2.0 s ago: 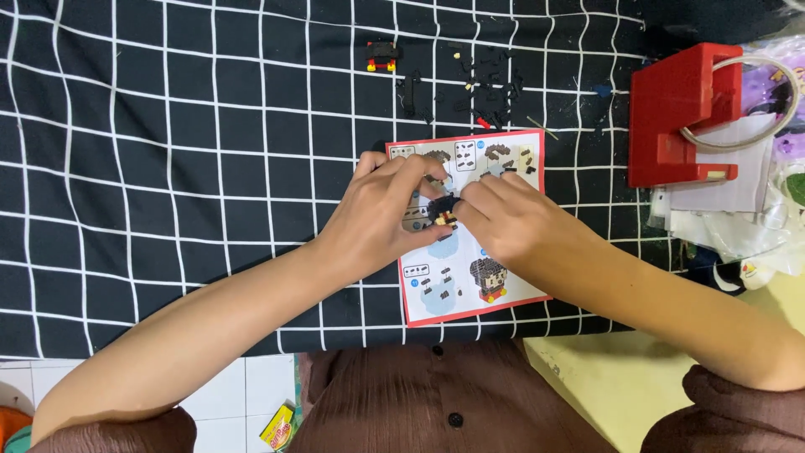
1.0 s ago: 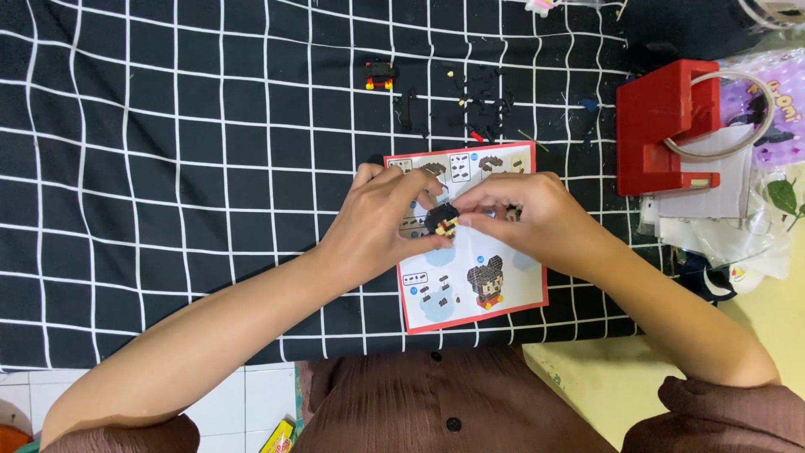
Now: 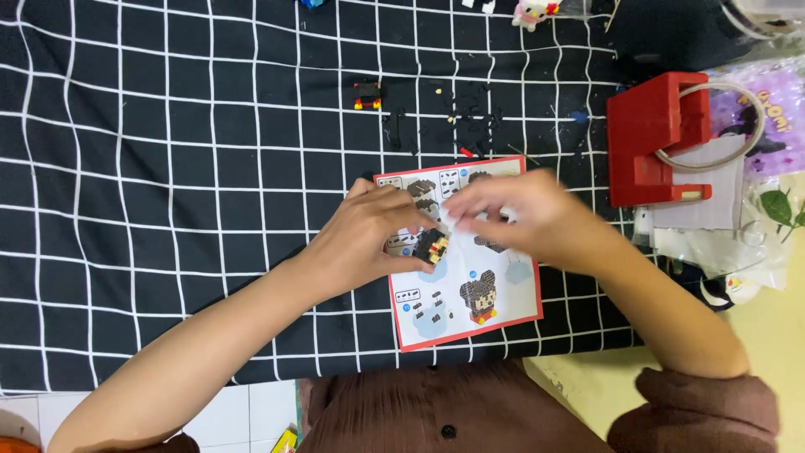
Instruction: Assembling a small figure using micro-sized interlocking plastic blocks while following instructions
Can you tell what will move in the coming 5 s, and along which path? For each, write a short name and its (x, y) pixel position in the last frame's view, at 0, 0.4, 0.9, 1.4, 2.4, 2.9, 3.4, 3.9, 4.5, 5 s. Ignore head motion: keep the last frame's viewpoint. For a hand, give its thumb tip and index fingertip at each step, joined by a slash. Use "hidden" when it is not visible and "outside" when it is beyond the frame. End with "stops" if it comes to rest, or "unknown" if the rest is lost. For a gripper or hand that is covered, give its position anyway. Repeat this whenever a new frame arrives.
black and cream micro-block figure head: (431, 247) (439, 256) (440, 269) (439, 274) (436, 289) (446, 238) (447, 244) (448, 256) stops
left hand: (432, 274)/(433, 230) (438, 285)/(443, 244) (432, 292)/(445, 256) (431, 301)/(451, 260) (424, 304)/(446, 277) (440, 262)/(443, 215) (434, 259)/(436, 239) (438, 268)/(445, 249) (434, 273)/(442, 258) (436, 272)/(442, 256)
right hand: (466, 222)/(451, 214) (463, 286)/(458, 245) (449, 277)/(446, 263) (451, 278)/(451, 263) (452, 292)/(453, 284) (460, 252)/(457, 227) (456, 256)/(450, 230) (456, 266)/(454, 244) (457, 276)/(460, 262) (460, 272)/(461, 258)

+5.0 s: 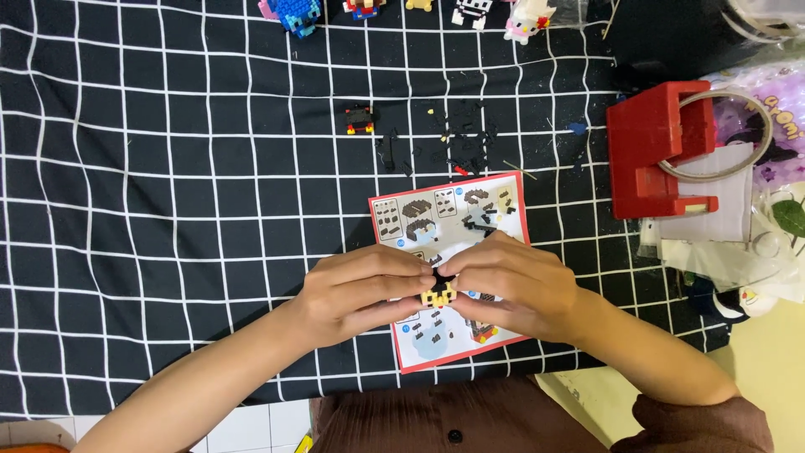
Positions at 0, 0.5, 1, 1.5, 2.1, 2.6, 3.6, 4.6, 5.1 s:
black and cream micro-block figure head: (438, 289) (430, 257) (428, 263) (418, 258) (419, 262) (422, 261) (418, 260) (417, 270) (419, 270)
tiny cream micro block: hidden hidden (473, 249) (432, 263) (436, 254) (435, 248) (436, 259) (424, 260) (427, 263)
left hand: (426, 302)/(430, 287) (431, 275)/(424, 260) (421, 280)/(441, 248) (427, 281)/(431, 235) (426, 277)/(415, 252) (427, 273)/(418, 251) (416, 277)/(419, 249) (429, 288)/(415, 259) (429, 291)/(419, 259)
right hand: (452, 298)/(450, 287) (510, 223)/(501, 225) (484, 252)/(476, 250) (443, 266)/(441, 269) (455, 266)/(440, 258) (448, 257)/(445, 255) (446, 265)/(438, 262) (436, 261)/(435, 265) (438, 260)/(435, 268)

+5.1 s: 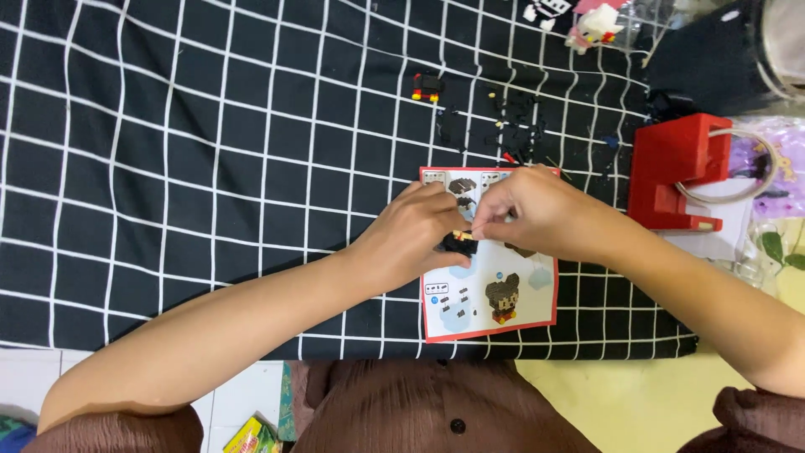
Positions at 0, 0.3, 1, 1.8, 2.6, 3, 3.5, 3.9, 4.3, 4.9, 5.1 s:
black and cream micro-block figure head: (460, 242) (462, 242) (463, 242) (457, 237) (453, 229) stops
tiny cream micro block: hidden hidden hidden hidden hidden hidden hidden (542, 217) (538, 214) (492, 251) (494, 244)
left hand: (466, 263)/(463, 231) (468, 265)/(466, 230) (468, 262)/(466, 230) (455, 261)/(460, 224) (450, 248)/(462, 214) (439, 250)/(440, 216) (443, 246)/(434, 216) (448, 248)/(437, 212) (451, 244)/(437, 214) stops
right hand: (482, 234)/(478, 241) (486, 238)/(474, 238) (484, 239)/(470, 237) (524, 218)/(519, 197) (533, 229)/(523, 206) (543, 226)/(541, 192) (538, 236)/(531, 208) (541, 243)/(549, 226) (542, 233)/(534, 222) (514, 259)/(499, 260) (511, 257)/(496, 252)

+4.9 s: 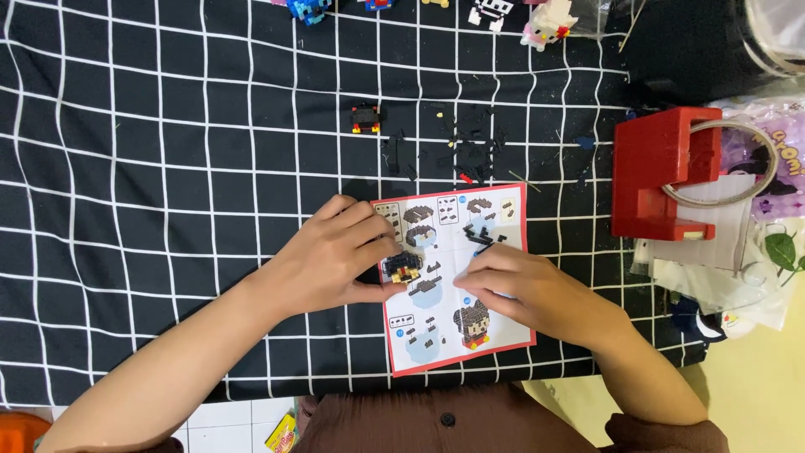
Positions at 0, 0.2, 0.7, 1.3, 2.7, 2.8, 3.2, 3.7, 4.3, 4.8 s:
black and cream micro-block figure head: (401, 267) (401, 268) (402, 268) (405, 271) (403, 270) (403, 270) (405, 268) (409, 281) (427, 295) (433, 296)
tiny cream micro block: (454, 283) (456, 275) (461, 281) (428, 276) (417, 274) (417, 273) (419, 274) hidden hidden hidden
left hand: (405, 286)/(392, 257) (407, 288)/(393, 256) (409, 286)/(398, 257) (410, 288)/(402, 258) (408, 289)/(401, 262) (407, 289)/(400, 262) (407, 289)/(401, 262) (404, 300)/(411, 269) (418, 297)/(436, 272) (435, 323)/(440, 279)
right hand: (476, 290)/(462, 291) (474, 287)/(459, 282) (477, 291)/(466, 287) (441, 279)/(431, 275) (430, 271)/(422, 277) (430, 272)/(422, 277) (431, 267)/(421, 275) (436, 301)/(422, 269) (438, 310)/(434, 292) (444, 306)/(438, 288)

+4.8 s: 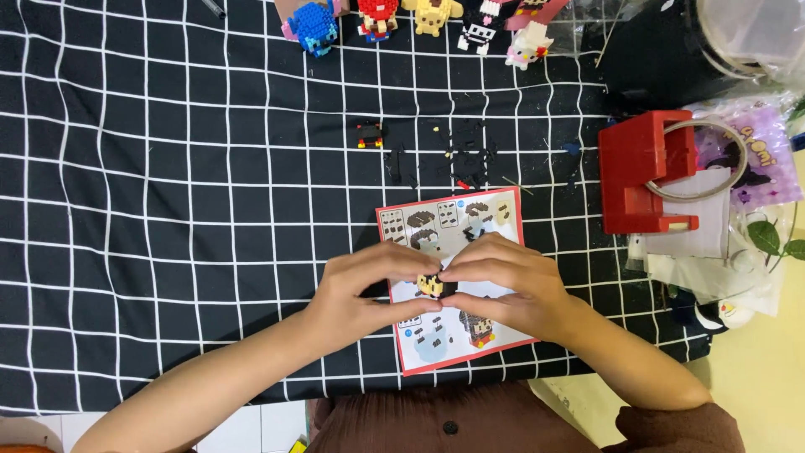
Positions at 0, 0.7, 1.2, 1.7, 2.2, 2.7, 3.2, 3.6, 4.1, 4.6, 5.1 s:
black and cream micro-block figure head: (435, 286) (438, 286) (437, 290) (437, 295) (440, 293) (446, 296) (442, 299) (444, 302) (445, 303) (446, 299) (447, 307)
left hand: (438, 310)/(441, 268) (436, 301)/(440, 274) (435, 303)/(441, 280) (434, 306)/(441, 285) (434, 306)/(440, 286) (433, 308)/(447, 286) (437, 311)/(445, 288) (437, 312)/(445, 291) (437, 312)/(445, 293) (434, 314)/(443, 301) (438, 319)/(446, 312)
right hand: (446, 297)/(440, 279) (452, 299)/(448, 274) (449, 299)/(445, 281) (450, 302)/(446, 288) (452, 302)/(449, 281) (450, 309)/(446, 285) (455, 308)/(449, 291) (456, 313)/(448, 293) (456, 315)/(449, 294) stops

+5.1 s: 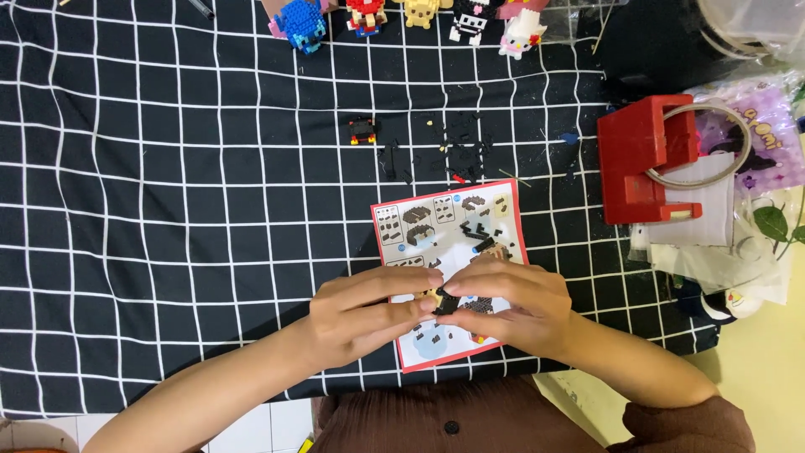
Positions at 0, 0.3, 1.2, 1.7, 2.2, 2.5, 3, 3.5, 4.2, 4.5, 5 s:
left hand: (432, 314)/(438, 307) (430, 317)/(435, 311) (427, 325)/(439, 323) (422, 326)/(434, 326) (429, 316)/(436, 308) (435, 308)/(443, 297) (432, 298)/(447, 290) (433, 309)/(438, 282) (435, 324)/(444, 283) (438, 329)/(445, 292) (442, 333)/(448, 293)
right hand: (449, 311)/(448, 287) (450, 313)/(447, 291) (453, 328)/(449, 305) (459, 315)/(452, 310) (460, 297)/(448, 297) (459, 301)/(455, 296) (463, 302)/(459, 301) (465, 301)/(462, 300) (464, 309)/(458, 302) (465, 309)/(459, 305) (465, 316)/(468, 309)

